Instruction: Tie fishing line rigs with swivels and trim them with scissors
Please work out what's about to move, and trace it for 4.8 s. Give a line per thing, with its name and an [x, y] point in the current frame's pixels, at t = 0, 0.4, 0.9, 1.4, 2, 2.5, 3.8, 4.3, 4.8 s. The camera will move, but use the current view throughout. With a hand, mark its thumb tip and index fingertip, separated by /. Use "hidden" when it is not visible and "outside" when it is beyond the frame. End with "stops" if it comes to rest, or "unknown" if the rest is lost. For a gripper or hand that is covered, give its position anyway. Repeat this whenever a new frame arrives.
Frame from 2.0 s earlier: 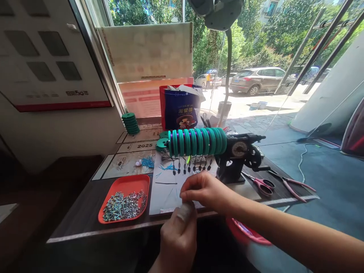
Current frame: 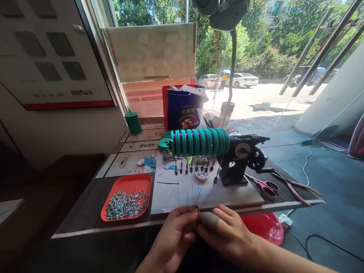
fishing line rig with swivel: [199, 212] [185, 205] [196, 209] [193, 214] [184, 198] [197, 211] [179, 196] [199, 215] [202, 221]
left hand: [198, 214]/[193, 211] [190, 213]/[194, 206] [195, 211]/[192, 209] [194, 212]/[196, 217] [187, 211]/[191, 207] [195, 211]/[191, 210] [186, 215]/[194, 207] [198, 215]/[195, 219] unknown
right hand: [205, 232]/[199, 235] [181, 208]/[185, 212] [203, 217]/[197, 220] [194, 232]/[196, 242] [182, 196]/[184, 198] [204, 219]/[199, 222] [175, 195]/[177, 195] [207, 230]/[208, 235] [204, 227]/[205, 233]

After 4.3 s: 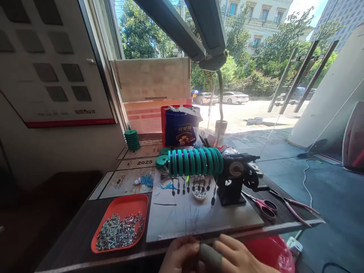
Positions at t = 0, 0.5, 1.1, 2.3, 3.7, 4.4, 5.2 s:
fishing line rig with swivel: [200, 243] [203, 249] [212, 255] [214, 251] [220, 255] [223, 257] [224, 258]
right hand: [208, 261]/[209, 267] [205, 257]/[207, 264] outside [216, 251]/[211, 252] [230, 248]/[226, 255] [237, 261]/[226, 257] [231, 251]/[225, 254]

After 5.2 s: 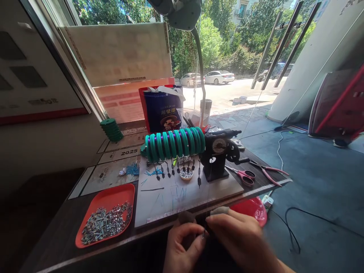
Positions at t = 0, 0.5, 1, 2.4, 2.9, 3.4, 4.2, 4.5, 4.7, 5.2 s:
fishing line rig with swivel: [205, 231] [204, 231] [202, 230] [196, 233] [199, 228] [198, 228] [201, 222] [202, 227] [200, 226] [152, 228]
left hand: [204, 234]/[199, 231] [203, 236]/[199, 231] [204, 236]/[199, 231] [196, 244]/[199, 230] [201, 231]/[196, 230] [199, 232]/[194, 229] [199, 223]/[201, 229] [199, 223]/[198, 231] [200, 223]/[199, 233] [156, 230]/[151, 243]
right hand: [210, 225]/[205, 229] [218, 235]/[206, 227] [217, 239]/[203, 232] [199, 235]/[200, 238] [199, 229]/[196, 228] [197, 241]/[195, 245] [209, 202]/[213, 217] [203, 230]/[201, 231] [201, 232]/[200, 241] [155, 222]/[150, 212]

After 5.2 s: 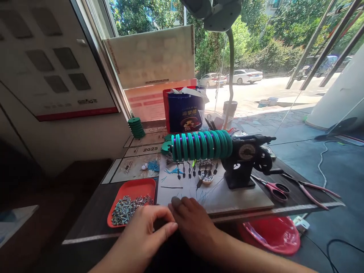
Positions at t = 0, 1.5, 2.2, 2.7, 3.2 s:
fishing line rig with swivel: [174, 220] [189, 227] stops
left hand: [181, 222]/[175, 234] [183, 219]/[186, 221] stops
right hand: [175, 216]/[171, 206] [194, 232]/[191, 236] [197, 233]/[192, 237] stops

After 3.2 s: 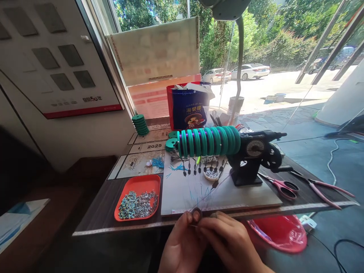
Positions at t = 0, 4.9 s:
pink-handled pliers: [317, 185] [284, 225]
fishing line rig with swivel: [195, 221] [181, 234]
left hand: [189, 214]/[191, 218] [184, 232]/[197, 244]
right hand: [205, 227]/[200, 231] [273, 226]/[273, 218]

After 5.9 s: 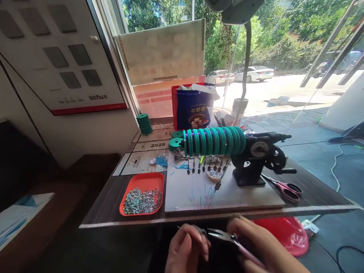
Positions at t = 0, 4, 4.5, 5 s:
pink-handled pliers: [234, 242] [314, 185] stops
fishing line rig with swivel: hidden [197, 229] [206, 211] [195, 200]
right hand: [247, 258]/[232, 247] [211, 254]/[193, 233] [224, 199]/[231, 206] [202, 212]/[188, 192]

